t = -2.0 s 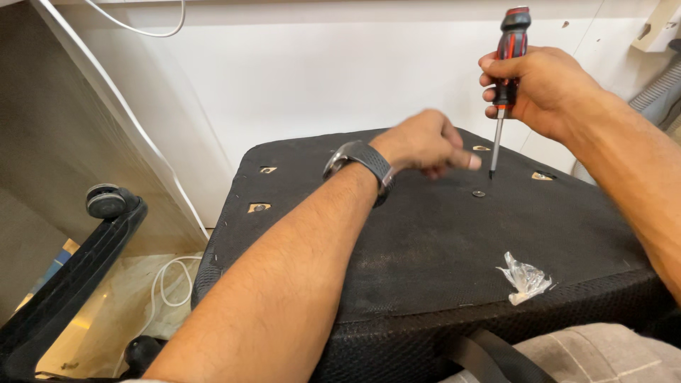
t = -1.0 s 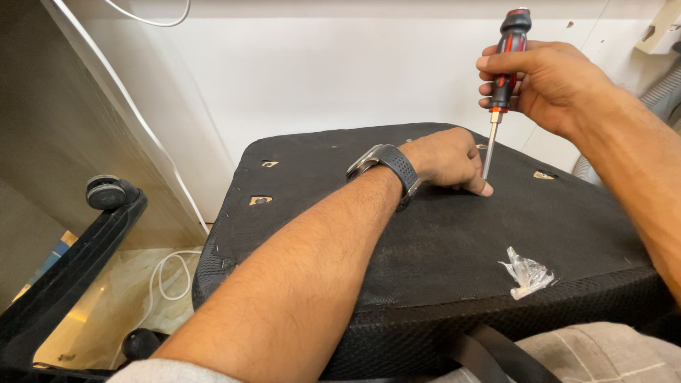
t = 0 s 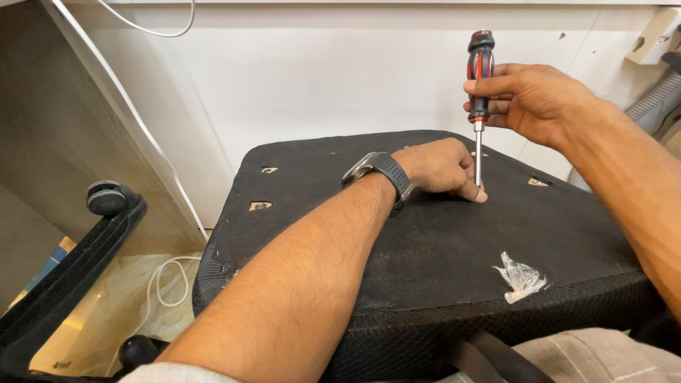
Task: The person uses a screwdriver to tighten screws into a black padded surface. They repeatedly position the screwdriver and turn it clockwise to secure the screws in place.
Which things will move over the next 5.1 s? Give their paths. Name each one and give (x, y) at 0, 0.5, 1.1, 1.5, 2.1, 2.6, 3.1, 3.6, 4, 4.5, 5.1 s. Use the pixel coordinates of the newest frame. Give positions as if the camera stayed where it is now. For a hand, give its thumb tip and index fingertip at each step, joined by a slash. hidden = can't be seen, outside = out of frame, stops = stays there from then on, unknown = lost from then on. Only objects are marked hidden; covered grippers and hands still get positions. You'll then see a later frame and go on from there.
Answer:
right hand: (470, 85)/(473, 83) (469, 83)/(467, 80) (464, 88)/(462, 82) (463, 90)/(458, 85) (463, 84)/(458, 84) (463, 82)/(468, 88) (463, 84)/(463, 84) (460, 81)/(458, 82) (471, 74)/(462, 77) (466, 86)/(466, 78) (468, 74)/(469, 75)

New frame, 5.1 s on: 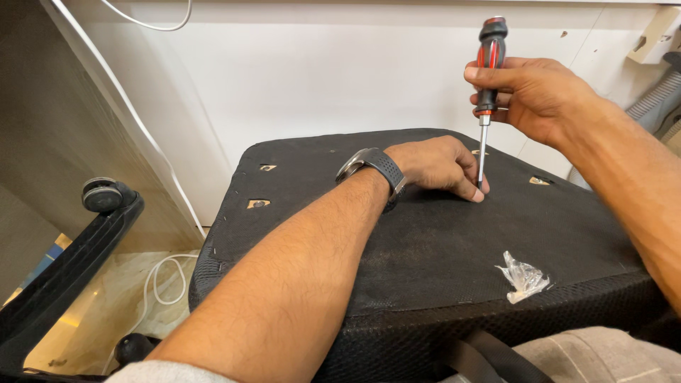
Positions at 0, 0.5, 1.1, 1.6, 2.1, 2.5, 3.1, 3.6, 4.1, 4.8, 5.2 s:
red and black screwdriver: (486, 102) (480, 105) (472, 115) (472, 118) (469, 120) (474, 117) (473, 115) (470, 113) (484, 112) (474, 116) (475, 117)
left hand: (482, 201)/(474, 195) (483, 200)/(469, 187) (490, 200)/(446, 183) (490, 200)/(446, 188) stops
right hand: (471, 70)/(472, 71) (467, 74)/(467, 81) (469, 86)/(464, 94) (469, 89)/(463, 97) (463, 89)/(452, 99) (459, 92)/(461, 103) (457, 91)/(460, 99) (455, 86)/(454, 96) (461, 85)/(463, 95) (471, 76)/(460, 91) (470, 85)/(456, 99)

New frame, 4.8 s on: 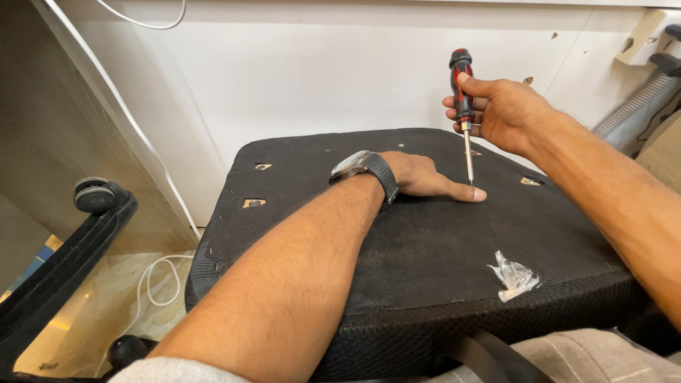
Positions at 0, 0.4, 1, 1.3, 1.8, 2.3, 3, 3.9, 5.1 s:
red and black screwdriver: (465, 116) (467, 117) (474, 131) (479, 88) (459, 111) (453, 109) (452, 109) (453, 110) (449, 105)
left hand: (480, 199)/(437, 188) (479, 200)/(434, 187) (464, 190)/(420, 176) (422, 172)/(391, 169) (405, 173)/(395, 179) (421, 173)/(403, 177) stops
right hand: (463, 77)/(452, 91) (461, 85)/(448, 99) (455, 90)/(452, 103) (502, 38)/(473, 68) (451, 91)/(454, 93) (451, 94)/(452, 86) (447, 103)/(446, 91) (444, 102)/(448, 94) (443, 105)/(449, 99)

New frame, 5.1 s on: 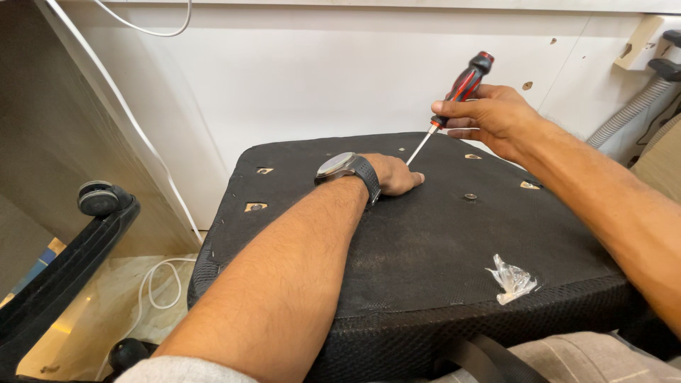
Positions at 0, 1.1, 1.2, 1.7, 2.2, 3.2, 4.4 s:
left hand: (423, 176)/(403, 179) (424, 175)/(403, 180) (423, 176)/(403, 180) (423, 177)/(403, 180) (427, 179)/(402, 186) (407, 179)/(393, 188) (403, 177)/(390, 186)
right hand: (443, 110)/(449, 104) (452, 96)/(457, 95) (452, 94)/(452, 88) (448, 96)/(449, 95) (451, 95)/(455, 99) (458, 104)/(457, 99) (449, 97)/(452, 95)

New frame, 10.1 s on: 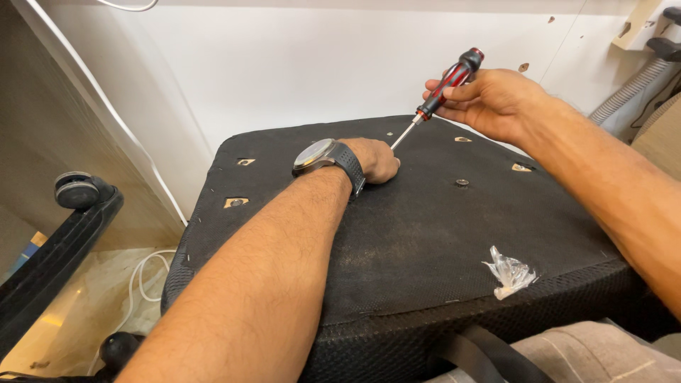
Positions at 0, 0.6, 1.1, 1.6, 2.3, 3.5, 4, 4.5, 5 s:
right hand: (446, 85)/(441, 79) (448, 78)/(458, 80) (451, 73)/(460, 76) (449, 77)/(453, 78) (449, 81)/(454, 80) (444, 78)/(448, 80) (449, 78)/(445, 74) (445, 74)/(448, 70) (446, 77)/(454, 78)

